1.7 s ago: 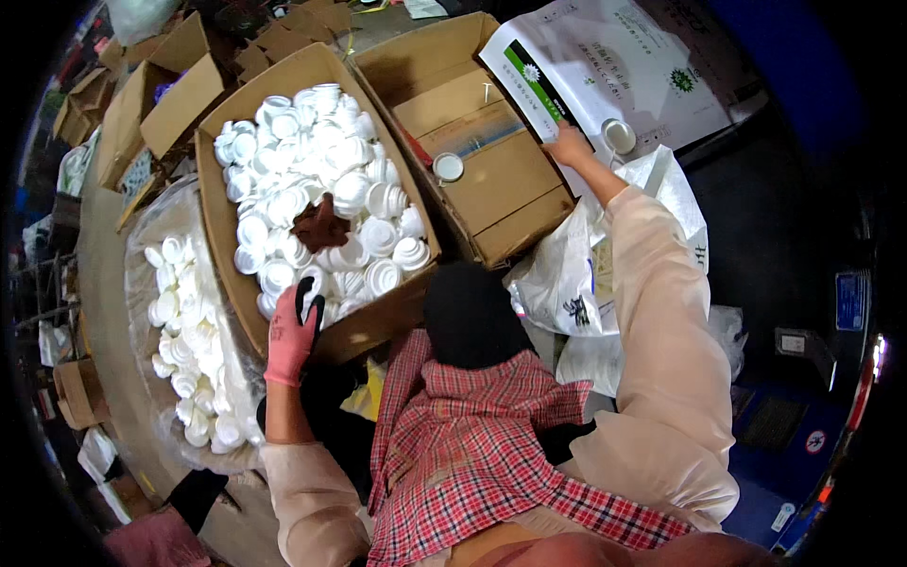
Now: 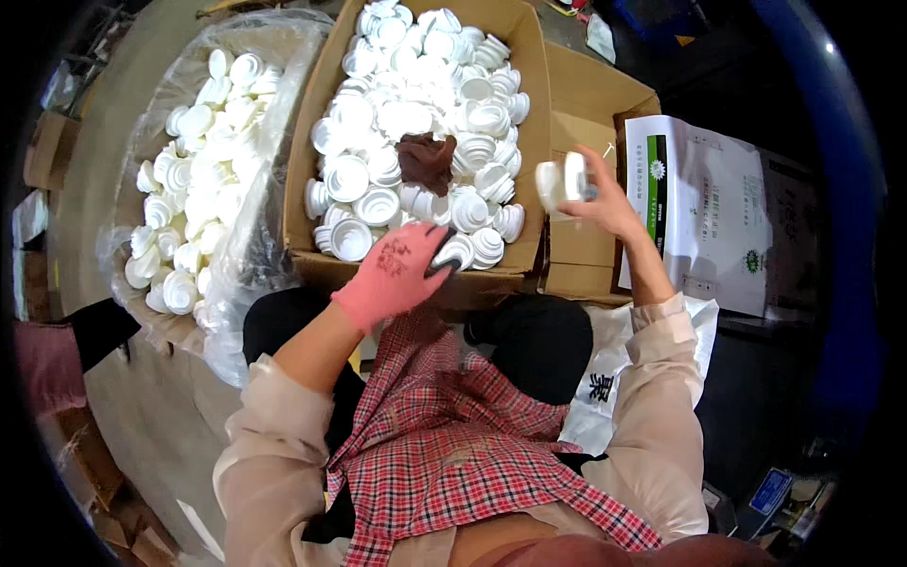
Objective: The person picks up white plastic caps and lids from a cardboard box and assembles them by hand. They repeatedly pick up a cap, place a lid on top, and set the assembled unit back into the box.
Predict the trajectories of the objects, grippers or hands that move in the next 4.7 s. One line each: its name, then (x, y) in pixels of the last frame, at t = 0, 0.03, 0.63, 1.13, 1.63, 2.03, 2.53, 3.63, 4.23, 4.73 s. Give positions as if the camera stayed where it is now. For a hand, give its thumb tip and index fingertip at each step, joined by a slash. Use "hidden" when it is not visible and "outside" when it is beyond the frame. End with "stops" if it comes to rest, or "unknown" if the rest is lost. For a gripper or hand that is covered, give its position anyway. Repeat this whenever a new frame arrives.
brown cloth: (425, 160) (425, 160) (425, 160) (425, 160) (425, 160) (425, 160) (423, 141) (470, 223) (432, 194) (428, 145)
white plastic cap: (574, 176) (552, 173) (396, 205) (481, 262) (390, 193) (336, 158) (312, 142) (355, 184) (382, 200) (401, 188)
left hand: (446, 269)/(444, 228) (449, 249)/(444, 207) (389, 209)/(387, 165) (462, 229)/(491, 211) (424, 202)/(392, 139) (284, 132)/(347, 112) (261, 123)/(322, 105) (375, 151)/(360, 131) (413, 204)/(417, 145) (415, 201)/(408, 142)
right hand: (559, 211)/(569, 151) (541, 212)/(550, 144) (392, 252)/(397, 243) (466, 302)/(478, 298) (675, 331)/(689, 319) (470, 214)/(476, 193) (428, 150)/(432, 136) (461, 211)/(482, 193) (429, 166)/(441, 153) (433, 163)/(434, 143)

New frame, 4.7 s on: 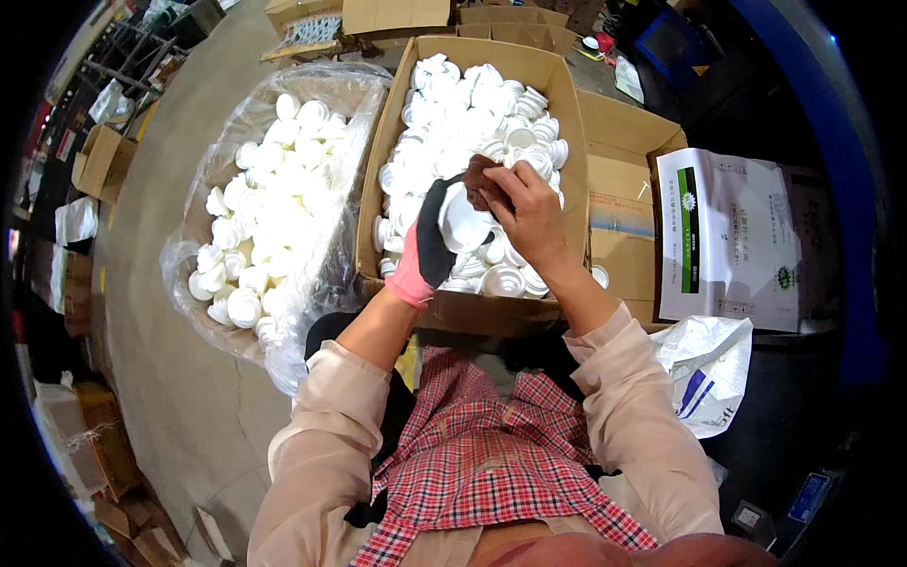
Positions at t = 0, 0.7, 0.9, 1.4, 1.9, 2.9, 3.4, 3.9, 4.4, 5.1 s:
brown cloth: (483, 183) (488, 276) stops
white plastic cap: (463, 217) (403, 184) (410, 178) (395, 175) (424, 188) (441, 201) (462, 196) (467, 193) (429, 190) (431, 210)
white ridged plastic lid: hidden hidden hidden (502, 153) (484, 176) (464, 199) (480, 195) (473, 188) (433, 185) (433, 204)
left hand: (474, 230)/(467, 181) (367, 166)/(408, 156) (351, 158)/(420, 144) (366, 163)/(400, 139) (444, 197)/(430, 156) (461, 208)/(451, 153) (488, 224)/(471, 170) (452, 191)/(465, 183) (401, 171)/(434, 167) (408, 190)/(425, 182)
right hand: (488, 198)/(488, 181) (480, 257)/(483, 225) (514, 197)/(542, 177) (502, 172)/(509, 135) (483, 205)/(489, 150) (471, 236)/(464, 176) (501, 171)/(488, 159) (509, 160)/(487, 158) (458, 223)/(459, 161) (447, 255)/(448, 170)

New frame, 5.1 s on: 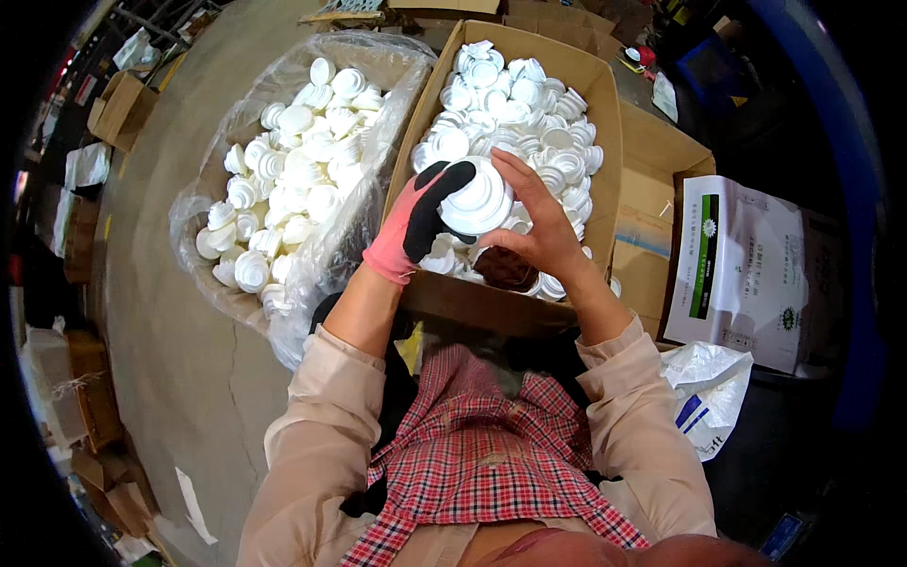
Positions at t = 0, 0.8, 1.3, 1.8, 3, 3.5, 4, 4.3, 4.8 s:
white plastic cap: (473, 198) (361, 145) hidden hidden hidden hidden hidden hidden hidden
white ridged plastic lid: (476, 193) (341, 141) hidden hidden hidden hidden hidden hidden hidden
white plastic cap: hidden (438, 201) (432, 201) (397, 173) (486, 185) (473, 194) (466, 189) (501, 199) (490, 178)
white ridged plastic lid: hidden hidden hidden hidden (510, 187) (500, 196) (491, 194) (519, 198) (493, 174)
left hand: (453, 174)/(470, 168) (347, 171)/(364, 151) (358, 157)/(368, 142) (343, 139)/(405, 126) (501, 197)/(500, 149) (498, 211)/(489, 157) (481, 192)/(488, 158) (517, 219)/(509, 165) (474, 194)/(481, 163)
right hand: (483, 247)/(498, 161) (501, 220)/(510, 176) (441, 228)/(442, 216) (486, 230)/(477, 206) (503, 228)/(512, 157) (498, 235)/(501, 168) (489, 233)/(492, 167) (546, 164)/(520, 163) (548, 167)/(535, 162)

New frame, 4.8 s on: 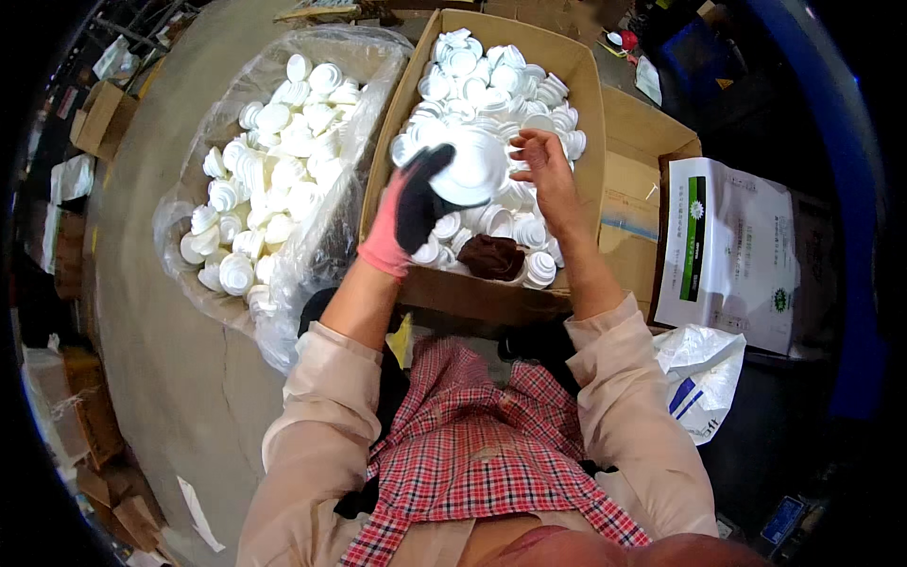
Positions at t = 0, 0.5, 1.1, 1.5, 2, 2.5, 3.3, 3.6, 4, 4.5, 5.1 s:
brown cloth: (492, 257) (481, 256) (519, 165) (532, 160) (488, 200) (535, 227) (520, 237) stops
white plastic cap: (466, 167) (418, 140) (472, 179) (494, 174) hidden hidden hidden hidden hidden hidden hidden
white ridged plastic lid: (471, 163) (422, 137) (483, 177) (502, 172) hidden hidden hidden hidden hidden hidden hidden
white plastic cap: (601, 271) (601, 271) (601, 271) (601, 271) (601, 271) (601, 271) (601, 271) (595, 275) (634, 207) (478, 214) (502, 211)
thin white plastic sprue: hidden hidden hidden hidden hidden hidden hidden hidden (651, 211) (599, 196) (505, 177)
left hand: (452, 184)/(457, 152) (395, 137)/(424, 122) (475, 191)/(477, 161) (496, 204)/(485, 156) (497, 248)/(486, 180) (402, 181)/(360, 148) (439, 215)/(442, 182) (461, 222)/(461, 190) (493, 231)/(490, 186) (455, 183)/(449, 162) (440, 199)/(427, 138)
right hand: (527, 153)/(515, 149) (487, 251)/(480, 235) (522, 178)/(523, 147) (536, 172)/(538, 147) (493, 216)/(505, 179) (533, 218)/(531, 194) (580, 284)/(581, 272) (570, 279)/(569, 277) (640, 214)/(640, 212) (488, 191)/(497, 189) (519, 167)/(519, 176)

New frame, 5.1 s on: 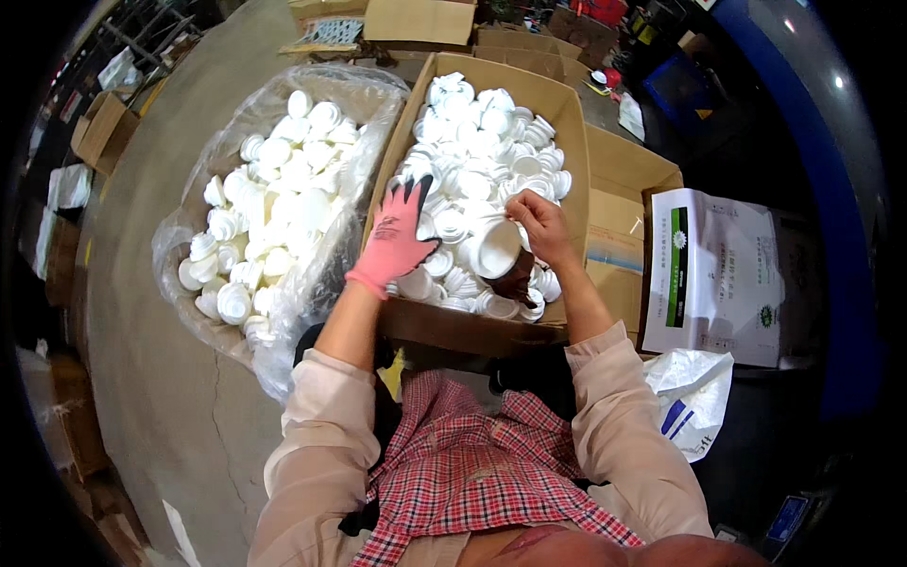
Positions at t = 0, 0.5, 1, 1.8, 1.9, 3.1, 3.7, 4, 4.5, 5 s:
brown cloth: (514, 281) (514, 281) (514, 281) (500, 202) (495, 193) (508, 246) (454, 294) stops
white plastic cap: (495, 248) (493, 261) (446, 201) (439, 201) (444, 205) (483, 218) (421, 189) (404, 190) (454, 211) (473, 208)
thin white plastic sprue: (496, 217) (562, 160) hidden hidden hidden hidden hidden hidden hidden hidden
left hand: (435, 238)/(424, 181) (487, 278)/(481, 229) (399, 170)/(454, 165) (439, 199)/(438, 172) (450, 207)/(441, 175) (477, 225)/(483, 199) (357, 167)/(433, 152) (346, 168)/(425, 153) (462, 218)/(465, 179) (487, 238)/(483, 179)
right hand: (509, 207)/(508, 216) (570, 185)/(556, 195) (686, 375)/(692, 368) (516, 234)/(515, 214) (512, 236)/(511, 214) (503, 210)/(504, 200) (511, 240)/(508, 224) (500, 225)/(515, 211) (462, 257)/(480, 195) (495, 251)/(485, 213)

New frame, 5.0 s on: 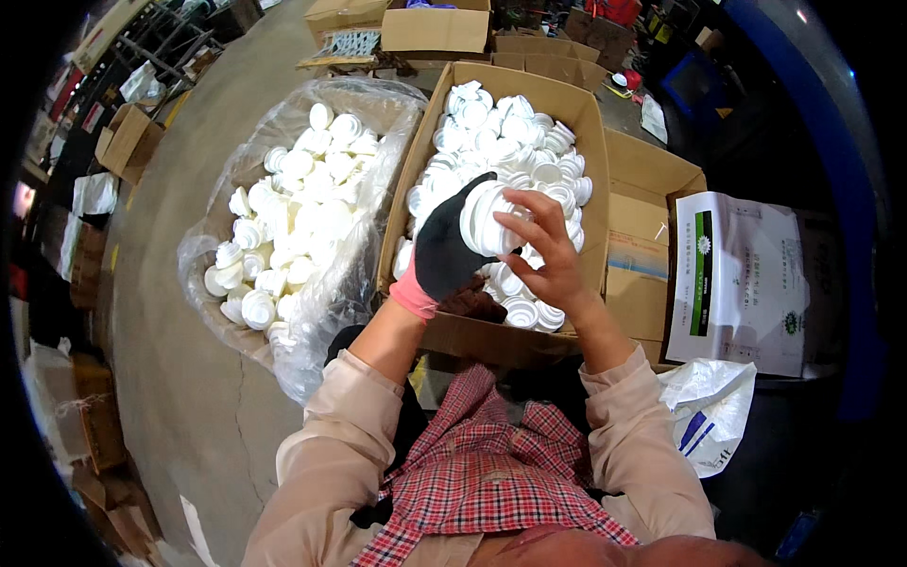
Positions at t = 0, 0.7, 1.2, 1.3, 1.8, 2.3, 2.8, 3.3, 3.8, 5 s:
white plastic cap: (483, 218) (475, 220) (471, 221) (470, 221) (505, 240) (487, 222) (476, 230) (452, 242) (430, 247) hidden
white ridged plastic lid: (500, 221) (495, 222) (491, 222) (490, 222) (521, 242) (492, 218) (478, 226) (454, 238) (432, 242) hidden
left hand: (498, 248)/(493, 189) (480, 234)/(481, 192) (477, 232)/(479, 186) (473, 231)/(479, 187) (515, 262)/(510, 210) (466, 222)/(483, 202) (447, 213)/(470, 203) (427, 223)/(452, 218) (412, 236)/(425, 215) (353, 183)/(413, 176)
right hand: (507, 261)/(493, 223) (494, 261)/(491, 213) (503, 258)/(487, 218) (503, 258)/(486, 218) (554, 203)/(525, 209) (574, 190)/(534, 188) (483, 280)/(499, 189) (458, 299)/(462, 202) (436, 289)/(434, 209) (498, 280)/(515, 275)

